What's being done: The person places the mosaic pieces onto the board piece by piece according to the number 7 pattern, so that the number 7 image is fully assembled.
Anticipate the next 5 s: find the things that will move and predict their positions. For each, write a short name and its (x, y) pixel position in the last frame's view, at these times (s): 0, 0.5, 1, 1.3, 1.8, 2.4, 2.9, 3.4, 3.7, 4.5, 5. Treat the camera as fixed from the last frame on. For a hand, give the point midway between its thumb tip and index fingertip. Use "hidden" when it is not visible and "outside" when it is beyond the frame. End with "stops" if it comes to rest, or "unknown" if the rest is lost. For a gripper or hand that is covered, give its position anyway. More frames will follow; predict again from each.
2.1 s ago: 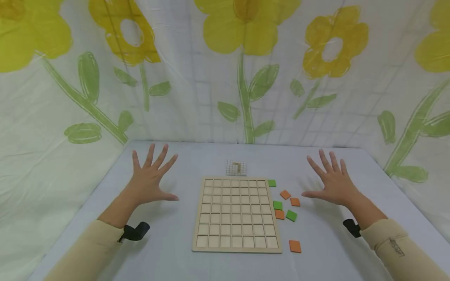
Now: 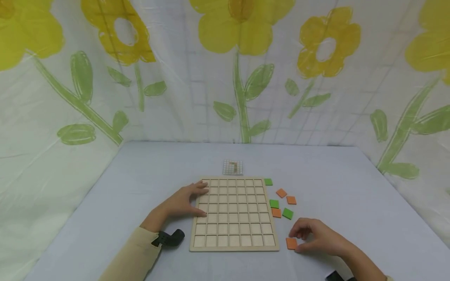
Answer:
orange square mosaic tile: (292, 244) (292, 243) (287, 231) (279, 220) (264, 209) (240, 195) (225, 186) (219, 185) (222, 187) stops
right hand: (290, 243) (290, 243) (285, 232) (276, 221) (261, 210) (238, 196) (222, 186) (217, 185) (219, 187) stops

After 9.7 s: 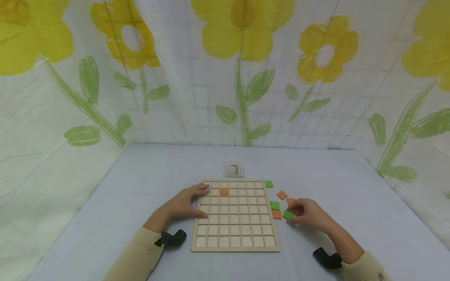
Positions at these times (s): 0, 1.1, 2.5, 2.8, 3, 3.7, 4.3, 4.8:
green square mosaic tile: (288, 215) (288, 213) (260, 191) (253, 189) (245, 187) (232, 185) (233, 189) (233, 191)
right hand: (285, 218) (285, 217) (258, 193) (251, 190) (243, 188) (229, 186) (230, 190) (231, 191)

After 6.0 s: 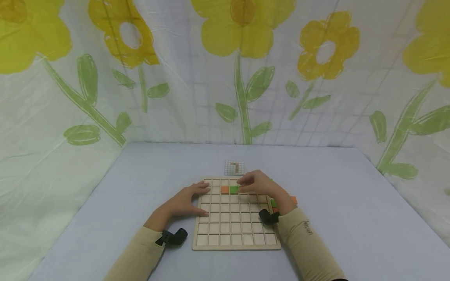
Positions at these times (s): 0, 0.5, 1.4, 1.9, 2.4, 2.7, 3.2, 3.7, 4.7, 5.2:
orange square mosaic tile: (294, 200) (294, 200) (294, 200) (294, 200) (292, 199) (292, 199) (291, 197) (280, 190) (253, 185) (245, 185)
right hand: (235, 187) (253, 187) (277, 192) (286, 195) (289, 200) (289, 201) (288, 198) (277, 191) (249, 186) (241, 186)

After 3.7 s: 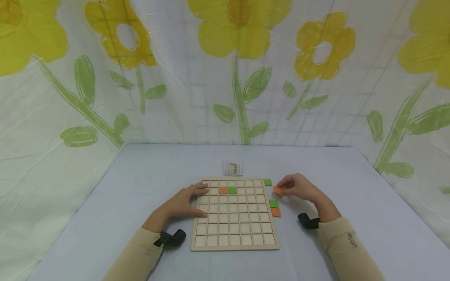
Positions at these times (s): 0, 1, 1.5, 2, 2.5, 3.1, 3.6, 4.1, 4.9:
orange square mosaic tile: (278, 190) (251, 185) (243, 185) (241, 189) stops
right hand: (275, 191) (248, 186) (239, 186) (238, 190) (238, 190) (240, 189) (252, 194) (263, 202) (273, 204)

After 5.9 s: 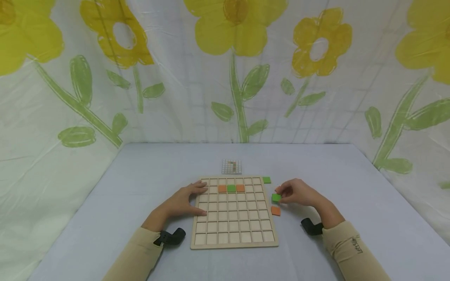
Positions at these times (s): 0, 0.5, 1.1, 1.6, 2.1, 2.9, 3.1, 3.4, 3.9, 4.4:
green square mosaic tile: (276, 197) (271, 194) (258, 191) (249, 191) (242, 195) stops
right hand: (275, 199) (271, 195) (257, 192) (247, 192) (241, 195) (240, 197) (240, 197) (239, 197) (241, 194) (254, 195)

